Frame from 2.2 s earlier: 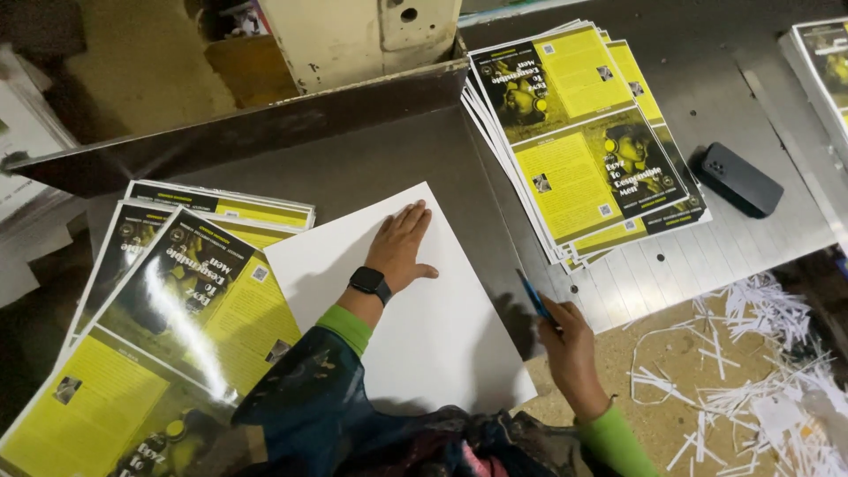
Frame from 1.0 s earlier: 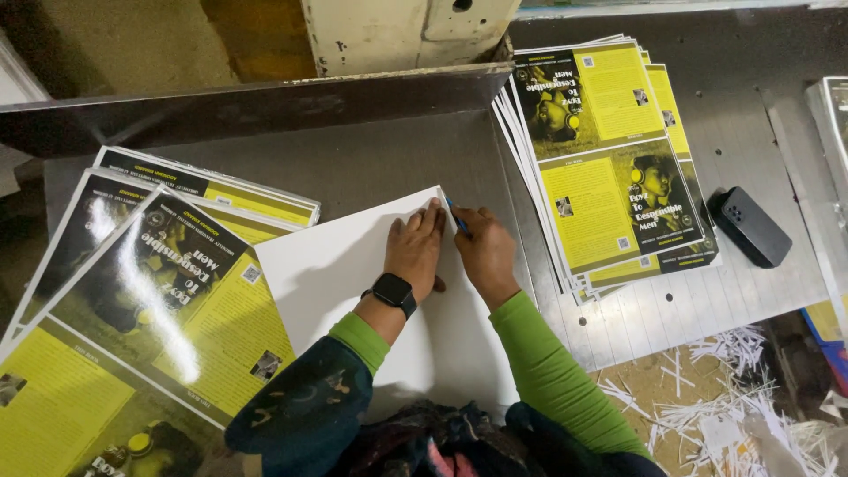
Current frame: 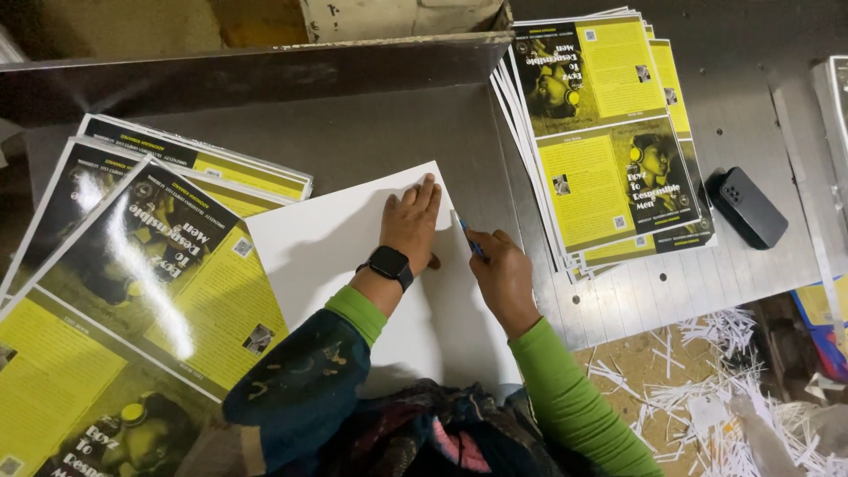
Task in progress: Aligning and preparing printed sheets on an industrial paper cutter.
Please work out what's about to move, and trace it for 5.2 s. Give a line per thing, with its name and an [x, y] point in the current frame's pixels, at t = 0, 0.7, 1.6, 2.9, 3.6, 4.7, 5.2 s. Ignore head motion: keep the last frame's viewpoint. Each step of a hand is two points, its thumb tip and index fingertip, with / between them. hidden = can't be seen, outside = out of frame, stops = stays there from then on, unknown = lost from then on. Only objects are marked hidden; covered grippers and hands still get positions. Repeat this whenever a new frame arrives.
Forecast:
printed sheet, yellow and black with white back: [378, 302] [378, 302] [389, 311] [367, 254] [315, 289] [280, 245] [263, 213]
blue utility knife: [473, 244] [497, 302] [548, 386] [619, 389] [539, 350] [511, 320] [515, 326]
left hand: [425, 254]/[437, 191] [435, 266]/[436, 188] [382, 201]/[377, 201] [292, 225]/[282, 220] [155, 277]/[145, 273] [87, 244]/[78, 234] [45, 242]/[26, 301]
right hand: [477, 259]/[469, 239] [501, 315]/[491, 294] [521, 392]/[538, 405] [601, 397]/[597, 381] [502, 354]/[516, 367] [481, 327]/[481, 328] [496, 325]/[486, 316]

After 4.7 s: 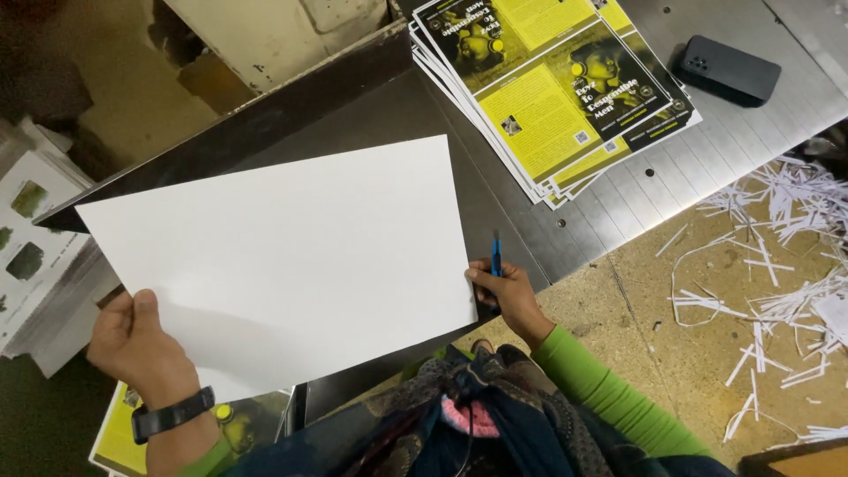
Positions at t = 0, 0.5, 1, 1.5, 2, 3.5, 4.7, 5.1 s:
printed sheet, yellow and black with white back: [298, 262] [276, 240] [294, 232] [295, 243] [355, 218] [311, 177] [323, 300] [315, 307]
blue utility knife: [496, 258] [503, 263] [521, 252] [534, 250] [520, 243] [505, 244] [443, 206] [397, 199]
left hand: [149, 292]/[142, 287] [123, 297]/[119, 334] [153, 293]/[142, 293] [154, 304]/[142, 306] [215, 290]/[209, 289] [281, 262]/[254, 248] [399, 248]/[380, 195] [396, 248]/[380, 194]
right hand: [470, 273]/[471, 274] [485, 267]/[475, 263] [494, 259]/[495, 257] [494, 266]/[502, 262] [496, 240]/[499, 225] [491, 241]/[483, 234] [447, 222]/[438, 199] [402, 213]/[392, 193]

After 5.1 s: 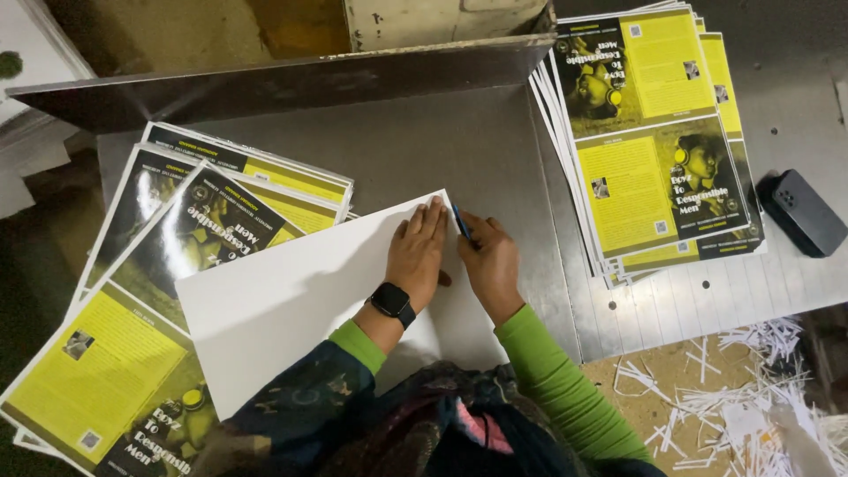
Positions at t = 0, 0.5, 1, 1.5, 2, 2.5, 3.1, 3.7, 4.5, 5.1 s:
printed sheet, yellow and black with white back: [338, 307] [338, 307] [338, 307] [338, 307] [338, 307] [338, 307] [338, 307] [333, 313] [353, 320] [390, 370]
blue utility knife: [462, 224] [462, 220] [466, 232] [476, 258] [489, 296] [506, 337] [522, 387] [548, 378] [524, 322] [569, 241]
left hand: [438, 273]/[444, 211] [440, 279]/[445, 209] [444, 282]/[445, 211] [443, 282]/[445, 212] [461, 293]/[445, 210] [473, 302]/[444, 210] [473, 302]/[442, 211] [425, 236]/[399, 189] [410, 237]/[404, 231] [456, 275]/[455, 269]
right hand: [462, 240]/[459, 216] [459, 234]/[458, 212] [467, 245]/[463, 223] [481, 273]/[474, 250] [495, 310]/[488, 285] [507, 350]/[502, 324] [521, 394]/[512, 369] [545, 397]/[549, 379] [490, 335]/[498, 326] [514, 248]/[526, 241]

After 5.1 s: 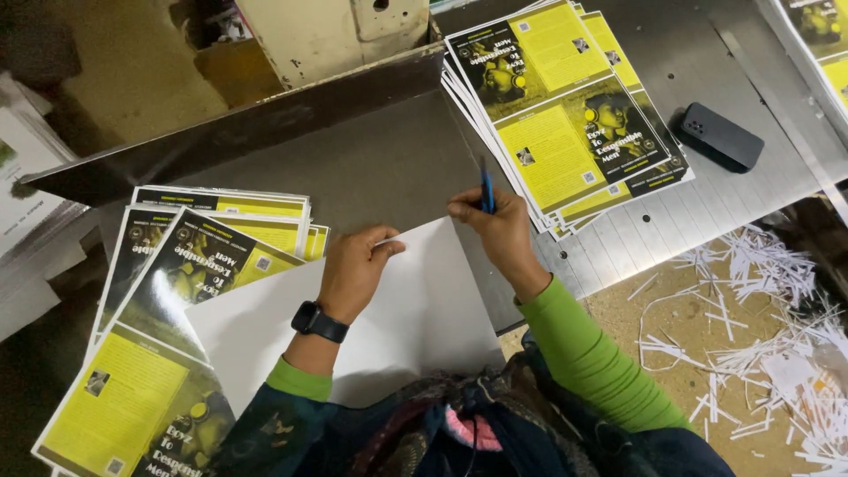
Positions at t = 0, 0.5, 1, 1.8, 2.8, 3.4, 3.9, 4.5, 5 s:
printed sheet, yellow and black with white back: [358, 331] [369, 330] [381, 338] [396, 288] [411, 200] [333, 283] [345, 310] [471, 241] [590, 300]
blue utility knife: [486, 191] [533, 233] [588, 267] [702, 368] [540, 314] [541, 316] [539, 280] [649, 239] [667, 180]
left hand: [402, 244]/[402, 241] [424, 247]/[419, 242] [429, 249]/[425, 248] [376, 189]/[372, 194] [275, 159]/[270, 166] [146, 252]/[169, 181] [131, 331]/[201, 277] [331, 235]/[330, 207] [532, 120]/[577, 87]
right hand: [443, 208]/[452, 200] [480, 256]/[494, 232] [544, 283]/[552, 279] [682, 369]/[703, 360] [501, 330]/[509, 312] [546, 271]/[526, 287] [503, 300]/[506, 280] [595, 244]/[609, 229] [679, 147]/[659, 154]

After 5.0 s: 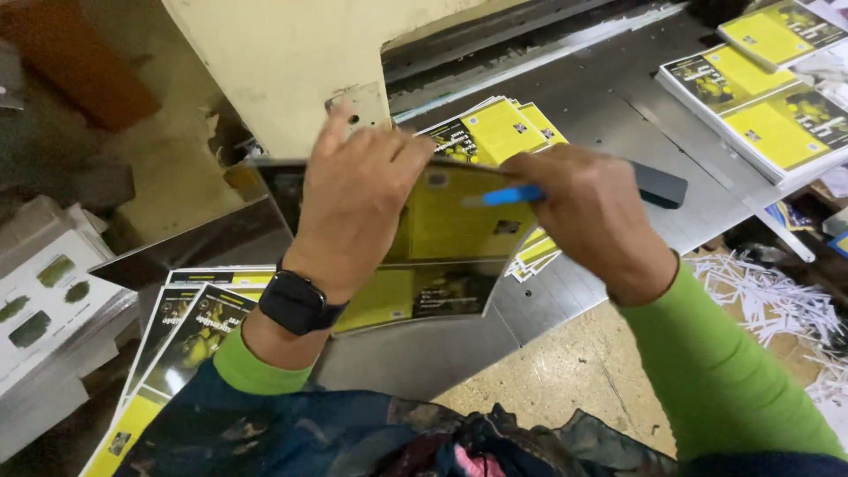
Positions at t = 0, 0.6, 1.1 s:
printed sheet, yellow and black with white back: [417, 249] [578, 147] [532, 167]
blue utility knife: [514, 195] [604, 246] [569, 237]
left hand: [408, 166]/[425, 143] [311, 372]/[292, 342] [311, 399]/[283, 376]
right hand: [513, 172]/[506, 179] [578, 237]/[581, 240] [531, 260]/[544, 249]

